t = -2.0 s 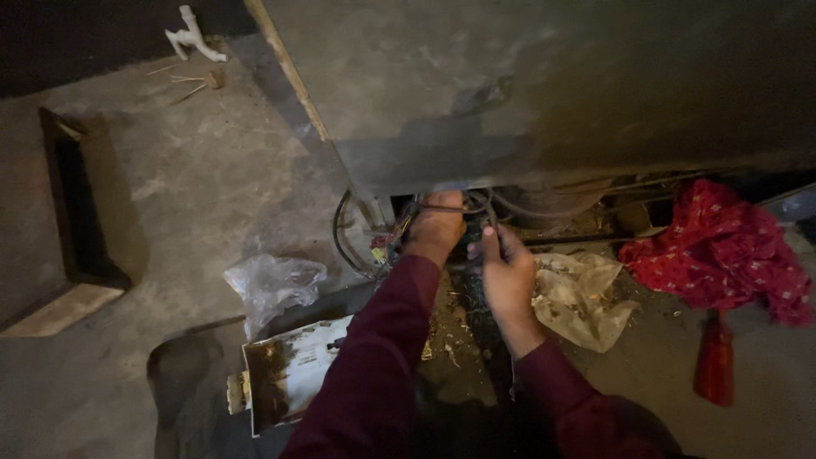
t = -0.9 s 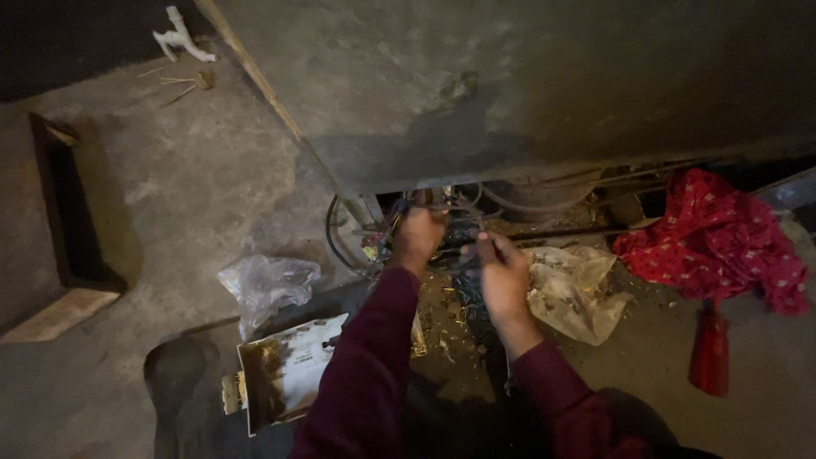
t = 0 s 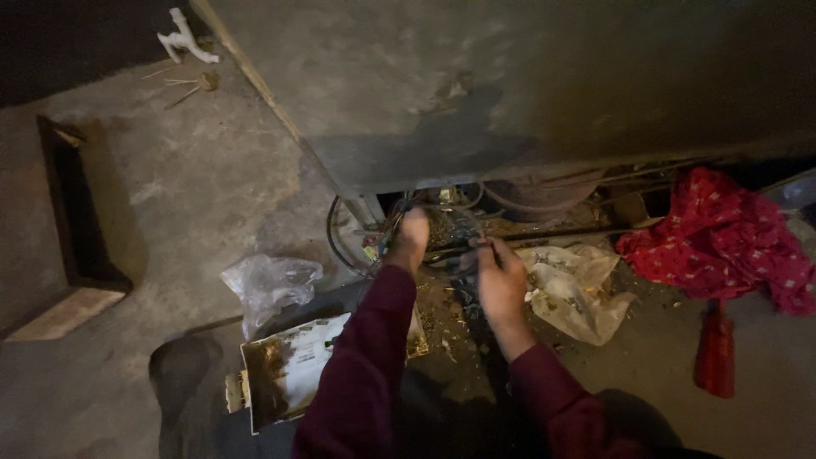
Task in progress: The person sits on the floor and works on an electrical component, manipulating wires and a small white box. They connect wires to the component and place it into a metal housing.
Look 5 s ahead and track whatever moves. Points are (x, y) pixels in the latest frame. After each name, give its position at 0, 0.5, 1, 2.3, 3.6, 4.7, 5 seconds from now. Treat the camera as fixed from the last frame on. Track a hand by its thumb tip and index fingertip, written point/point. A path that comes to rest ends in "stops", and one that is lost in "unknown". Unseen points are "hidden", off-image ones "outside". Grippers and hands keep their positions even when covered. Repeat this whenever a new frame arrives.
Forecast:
looped gray cable: (478, 229) (486, 219) (489, 214) (486, 234) (500, 210) (493, 251) (493, 251)
left hand: (430, 216)/(420, 211) (434, 209)/(421, 206) (438, 203)/(424, 203) (448, 184)/(443, 194) (458, 185)/(443, 187) (427, 375)/(416, 360) (381, 363)/(373, 356)
right hand: (483, 245)/(471, 243) (486, 236)/(476, 235) (491, 227)/(478, 229) (488, 245)/(472, 244) (507, 228)/(491, 226) (485, 290)/(488, 282) (444, 352)/(448, 339)

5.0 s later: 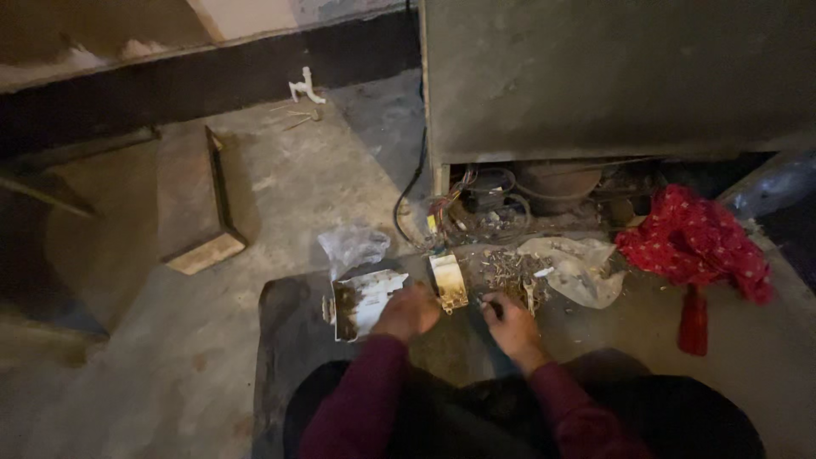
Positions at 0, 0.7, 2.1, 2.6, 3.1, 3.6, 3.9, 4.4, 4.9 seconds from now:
stained white open housing: (365, 303) (363, 311) (450, 318) (471, 324) (480, 322) (489, 312) (487, 297) stops
small white box with green circuit board: (449, 280) (449, 280) (484, 305) (482, 313) (487, 319) (478, 313) (478, 305) stops
left hand: (434, 305)/(425, 304) (425, 288)/(420, 280) (430, 297)/(429, 285) (447, 301)/(443, 290) (449, 302)/(447, 294) (446, 291)/(449, 289) (459, 297)/(445, 261) (463, 306)/(459, 265) (469, 308)/(466, 274)
right hand: (485, 303)/(488, 295) (460, 312)/(482, 291) (486, 320)/(495, 281) (496, 334)/(491, 285) (490, 337)/(497, 301) (473, 339)/(490, 306) (471, 325)/(490, 301) (470, 325)/(486, 284) (472, 334)/(473, 282)

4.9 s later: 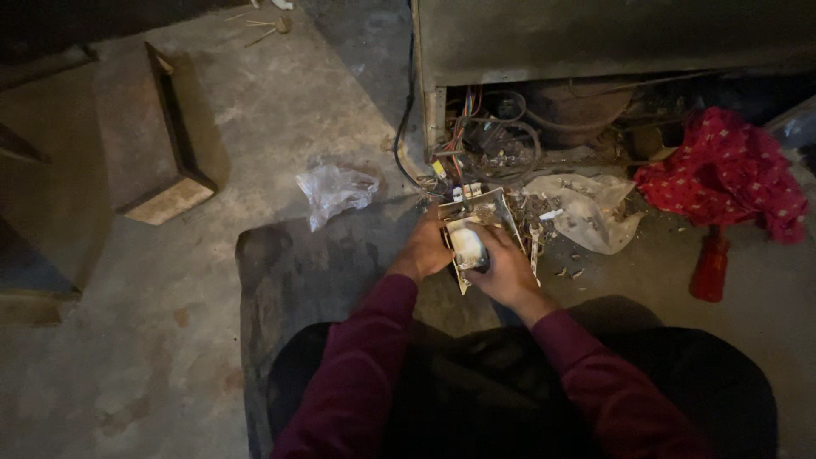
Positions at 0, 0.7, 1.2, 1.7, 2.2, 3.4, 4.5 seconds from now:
small white box with green circuit board: (467, 245) (476, 239) (499, 235) (502, 236) (497, 236) (474, 237) (472, 236)
left hand: (461, 249)/(458, 213) (460, 249)/(434, 194) (455, 251)/(435, 195) (456, 251)/(434, 197) (454, 253)/(434, 192) (459, 255)/(440, 201) (459, 255)/(444, 199)
right hand: (464, 274)/(466, 220) (467, 260)/(485, 220) (524, 218)/(506, 227) (524, 226)/(487, 232) (511, 230)/(513, 221) (469, 253)/(485, 218) (464, 258)/(479, 221)

